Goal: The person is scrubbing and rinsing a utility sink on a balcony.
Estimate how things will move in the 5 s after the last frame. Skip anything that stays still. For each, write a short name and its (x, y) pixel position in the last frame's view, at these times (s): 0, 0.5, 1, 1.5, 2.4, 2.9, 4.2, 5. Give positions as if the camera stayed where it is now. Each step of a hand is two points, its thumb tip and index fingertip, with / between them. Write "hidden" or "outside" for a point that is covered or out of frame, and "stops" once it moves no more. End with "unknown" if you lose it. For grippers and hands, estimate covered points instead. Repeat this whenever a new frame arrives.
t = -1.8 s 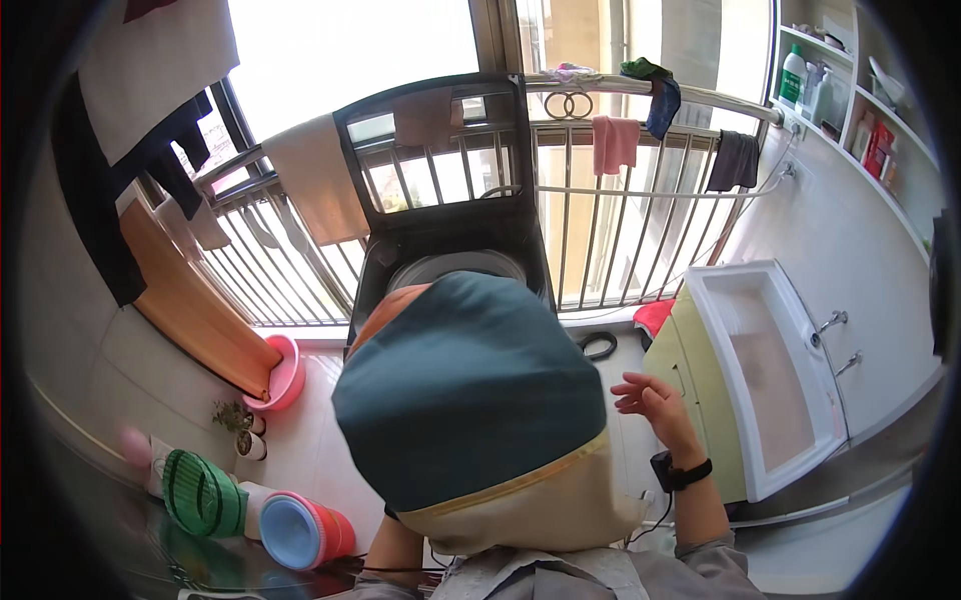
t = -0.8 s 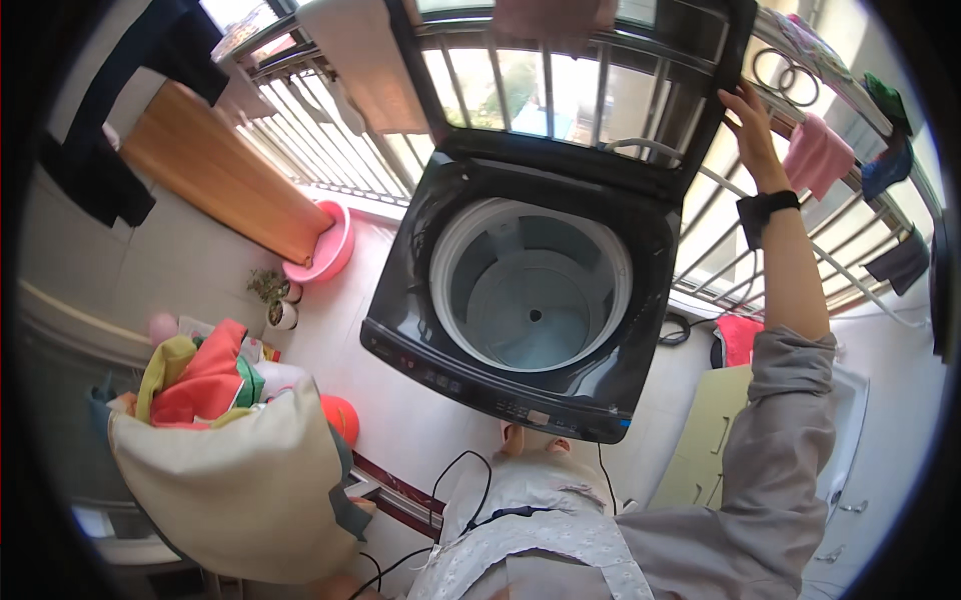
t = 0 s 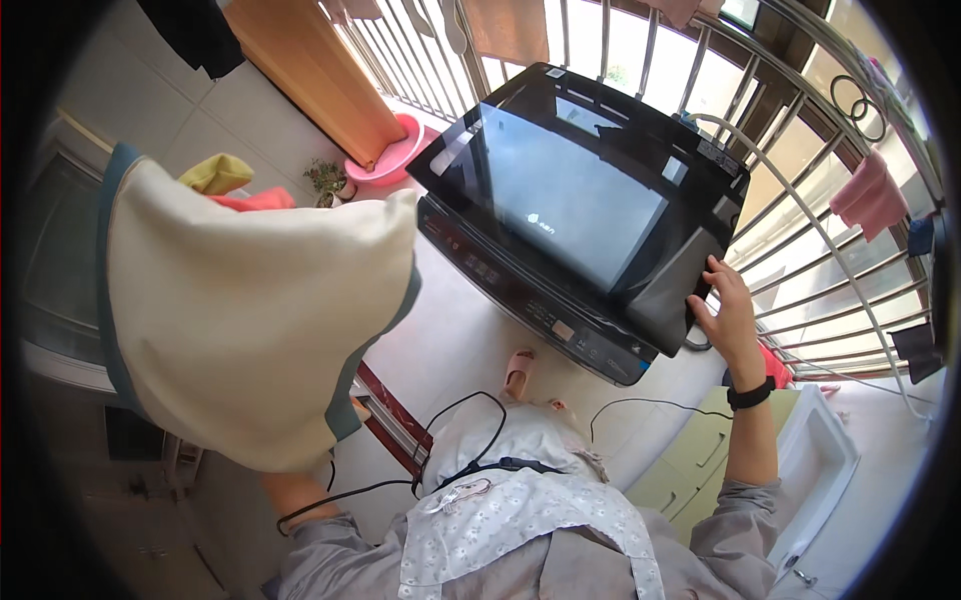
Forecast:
bundle of teal and beige cloth covers: (252, 307) (587, 119) (654, 197) (669, 211) (844, 488) hidden hidden hidden
black glass washing machine lid: (578, 195) (651, 244) (644, 315) (644, 315) (644, 315) (644, 315) hidden hidden
left hand: (256, 278)/(186, 251) (425, 128)/(418, 104) (585, 131)/(598, 143) (559, 126)/(568, 134) outside/(697, 598) (724, 579)/(711, 574) (739, 576)/(737, 568) (794, 473)/(789, 473)
right hand: (702, 301)/(715, 280) (652, 343)/(675, 321) (576, 514)/(585, 509) (648, 518)/(652, 515) (771, 574)/(776, 572) (738, 548)/(735, 548) (702, 549)/(696, 554) (712, 513)/(709, 514)

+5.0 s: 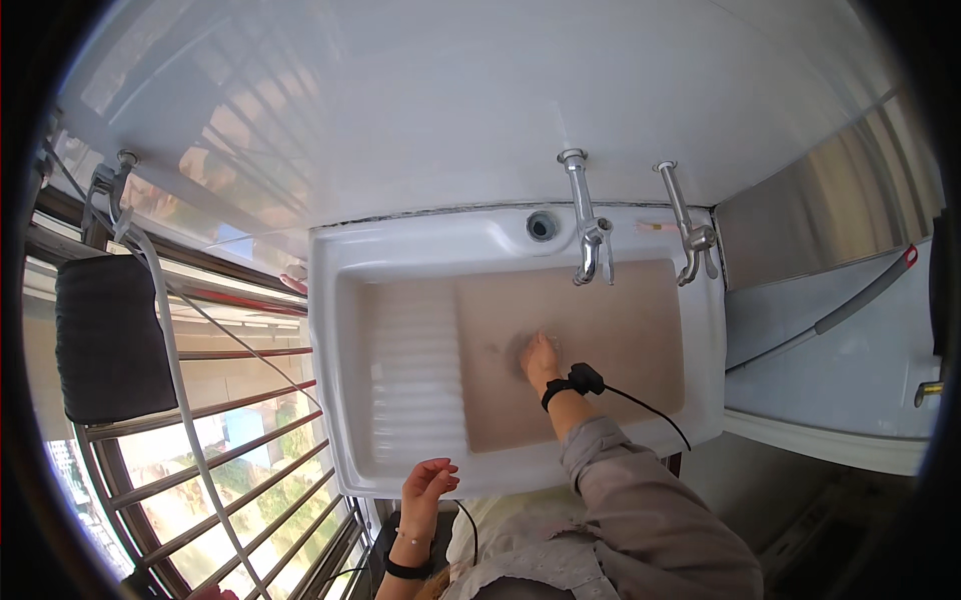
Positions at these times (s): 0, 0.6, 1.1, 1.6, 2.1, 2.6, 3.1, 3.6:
round metal drain stopper: (524, 355) (523, 349) (582, 383) (543, 404) (577, 397) (570, 376) (568, 249) (549, 225)
left hand: (446, 472)/(448, 462) (437, 467)/(438, 459) (435, 469)/(438, 460) (530, 410)/(519, 400) (508, 412)/(506, 406) (448, 449)/(449, 441) (416, 447)/(420, 439) (393, 459)/(398, 449)
right hand: (531, 356)/(532, 352) (526, 364)/(529, 356) (578, 381)/(586, 366) (538, 383)/(537, 380) (577, 383)/(581, 380) (569, 367)/(571, 362) (568, 254)/(568, 257) (551, 235)/(549, 235)

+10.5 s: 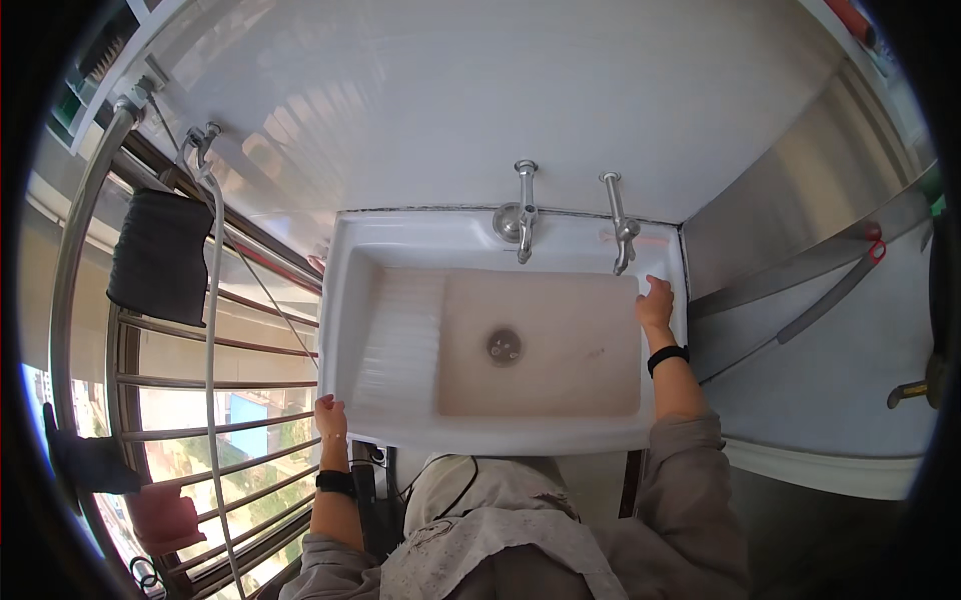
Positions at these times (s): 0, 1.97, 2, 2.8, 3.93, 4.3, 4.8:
pink toothbrush: (632, 238) (433, 343) (423, 343) (466, 295) (503, 308) (392, 277) (423, 266)
left hand: (340, 402)/(330, 397) (349, 359)/(328, 353) (349, 359)/(327, 353) (350, 363)/(328, 360) stops
right hand: (641, 296)/(648, 277) (465, 364)/(469, 356) (452, 364)/(456, 355) (488, 317)/(488, 309) (518, 323)/(516, 313) (427, 295)/(414, 282) (446, 276)/(442, 272)

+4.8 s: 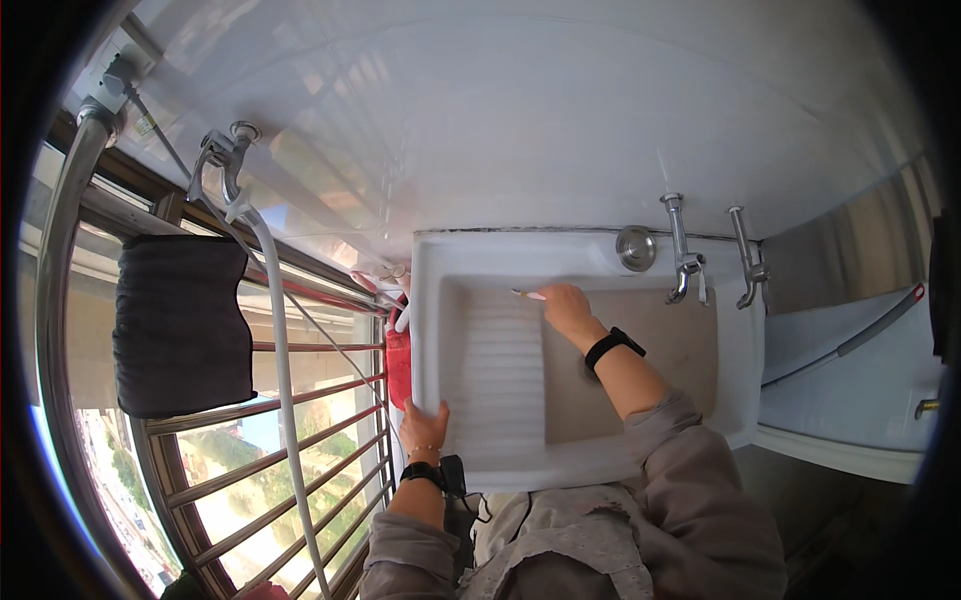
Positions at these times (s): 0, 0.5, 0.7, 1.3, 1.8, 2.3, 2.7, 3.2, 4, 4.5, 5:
pink toothbrush: (532, 295) (551, 306) (514, 290) (528, 290) (630, 299) (607, 317) (633, 324) (666, 395) (677, 367) (611, 344) (709, 291)
left hand: (442, 405)/(411, 403) (439, 405)/(409, 404) (441, 405)/(411, 404) (441, 405)/(413, 405) (440, 406)/(410, 403) (432, 406)/(398, 399) stops
right hand: (546, 300)/(538, 295) (575, 312)/(564, 306) (542, 301)/(529, 292) (542, 296)/(530, 290) (641, 306)/(641, 307) (615, 322)/(613, 321) (641, 338)/(636, 329) (674, 408)/(672, 408) (678, 374)/(682, 379) (634, 353)/(629, 348) (718, 296)/(715, 291)

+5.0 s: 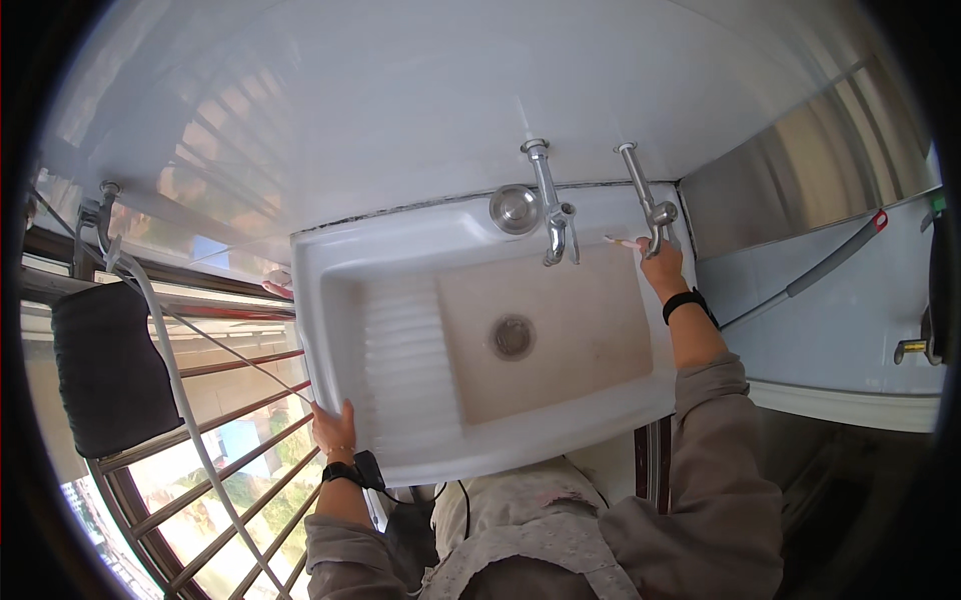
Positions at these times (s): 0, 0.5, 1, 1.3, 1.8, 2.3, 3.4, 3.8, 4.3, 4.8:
pink toothbrush: (626, 243) (614, 240) (572, 278) (463, 312) (407, 293) (613, 327) (592, 358) (468, 430) (589, 374) (499, 350)
right hand: (638, 247)/(634, 242) (625, 242)/(619, 237) (578, 288)/(580, 288) (485, 323)/(483, 322) (427, 301)/(418, 291) (618, 335)/(613, 330) (605, 358)/(603, 358) (499, 423)/(489, 420) (595, 371)/(599, 374) (517, 361)/(516, 362)

